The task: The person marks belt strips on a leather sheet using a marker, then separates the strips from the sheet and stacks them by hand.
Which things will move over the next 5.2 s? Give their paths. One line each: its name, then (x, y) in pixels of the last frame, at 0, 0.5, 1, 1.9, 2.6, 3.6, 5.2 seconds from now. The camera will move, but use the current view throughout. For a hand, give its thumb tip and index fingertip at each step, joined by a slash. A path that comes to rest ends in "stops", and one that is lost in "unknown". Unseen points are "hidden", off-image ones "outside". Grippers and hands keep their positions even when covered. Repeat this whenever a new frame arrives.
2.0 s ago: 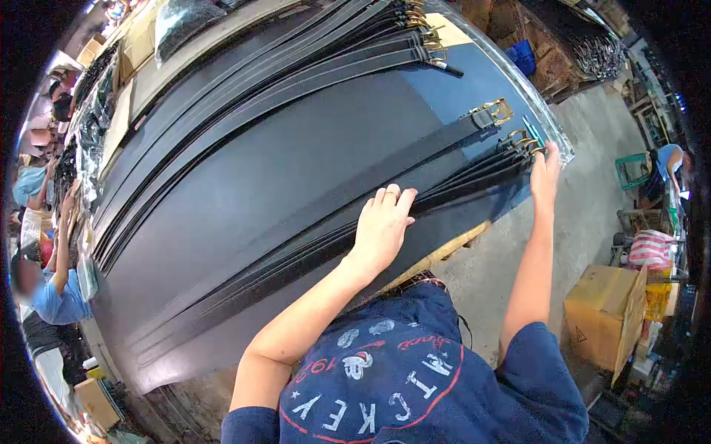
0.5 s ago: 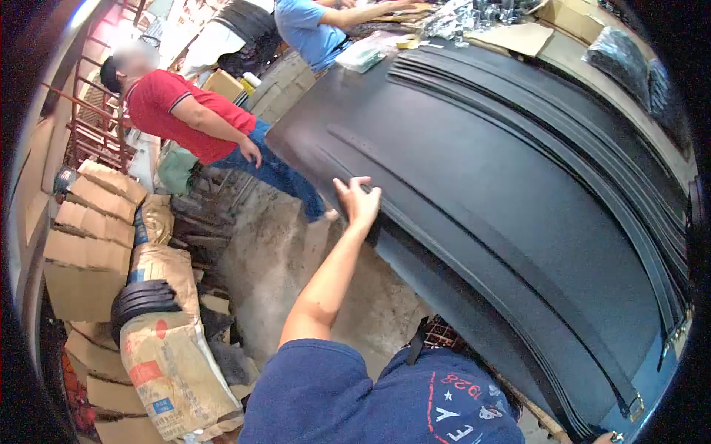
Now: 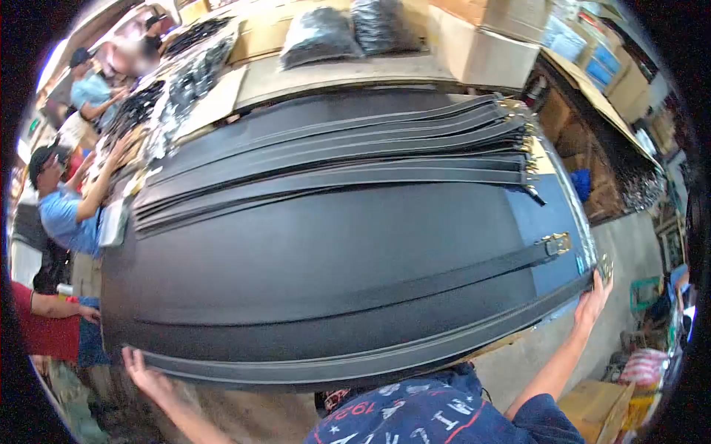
bundle of black belts with gold buckles: (372, 362) (353, 134) (298, 147) (315, 129) stops
black belt with gold buckle: (355, 302) (355, 302) (355, 302) (355, 302) (355, 302) (341, 306) (332, 329)
black belt with gold buckle: (355, 305) (355, 305) (355, 305) (355, 305) (355, 305) (342, 309) (334, 334)
left hand: (135, 351)/(127, 343) (115, 181)/(112, 180) (169, 173)/(159, 173) (250, 165)/(243, 145) (267, 315)/(264, 293) (286, 324)/(282, 307) (196, 335)/(197, 330)
right hand: (597, 271)/(608, 268) (525, 81)/(542, 76) (523, 105)/(527, 101) (539, 146)/(544, 118) (577, 286)/(578, 281) (545, 275)/(545, 270) (546, 268)/(554, 264)

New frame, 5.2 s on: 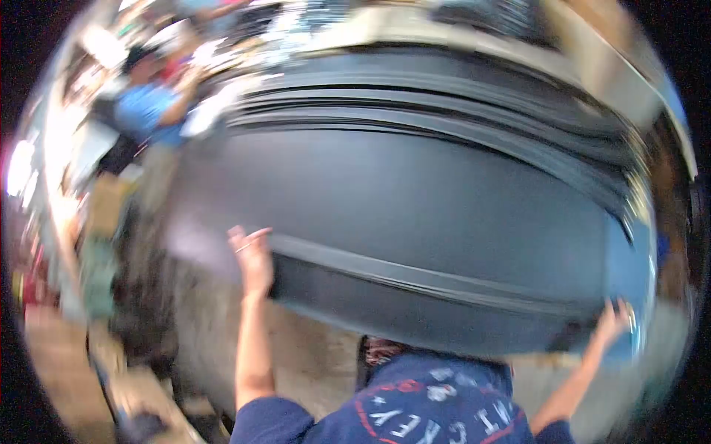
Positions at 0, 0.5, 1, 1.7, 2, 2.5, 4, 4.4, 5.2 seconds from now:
black belt with gold buckle: (411, 277) (394, 266) (379, 255) (530, 213) (533, 188) (462, 232) (426, 287) (404, 280) (437, 294)
black belt with gold buckle: (411, 283) (393, 273) (377, 263) (472, 222) (493, 231) (403, 219) (408, 242) (405, 244) (438, 286)

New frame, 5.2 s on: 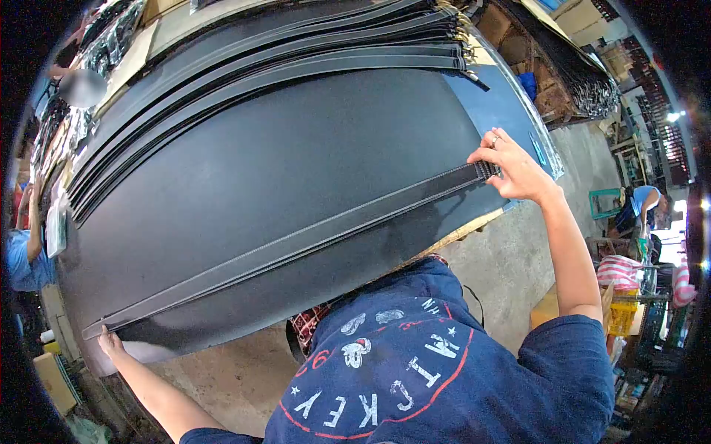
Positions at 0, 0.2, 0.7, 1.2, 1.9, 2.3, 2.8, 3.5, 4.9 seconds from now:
black belt with gold buckle: (302, 248) (301, 249) (305, 246) (301, 246) (299, 255) (291, 252) (285, 252) (222, 28) (237, 43)
black belt with gold buckle: (298, 240) (297, 240) (300, 237) (298, 239) (297, 250) (289, 247) (282, 247) (222, 27) (237, 41)
left hand: (100, 322)/(100, 323) (100, 321)/(100, 321) (100, 321)/(100, 321) (98, 311)/(105, 325) (100, 318)/(106, 322) (98, 323)/(105, 321) (99, 329)/(100, 325) (49, 163)/(46, 169) (306, 363)/(300, 362)
right hand: (496, 182)/(476, 160) (488, 185)/(469, 165) (490, 182)/(471, 163) (497, 176)/(476, 158) (485, 171)/(497, 152) (473, 160)/(471, 173) (477, 147)/(478, 152) outside (376, 204)/(373, 173)

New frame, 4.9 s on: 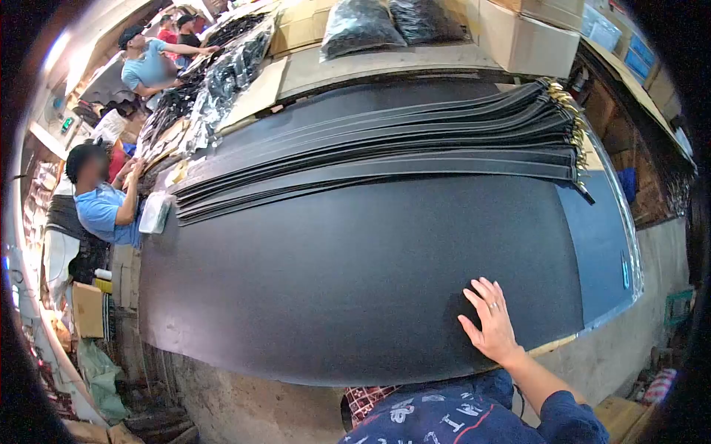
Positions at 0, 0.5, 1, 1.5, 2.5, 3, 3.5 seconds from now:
left hand: (350, 415)/(345, 411) (377, 396)/(376, 393) (362, 382)/(361, 381) (331, 414)/(331, 413) unknown
right hand: (467, 316)/(474, 290) (464, 314)/(465, 292) (468, 315)/(471, 289) (467, 313)/(470, 286) (495, 308)/(506, 287) (497, 356)/(504, 353) (463, 363)/(461, 363)

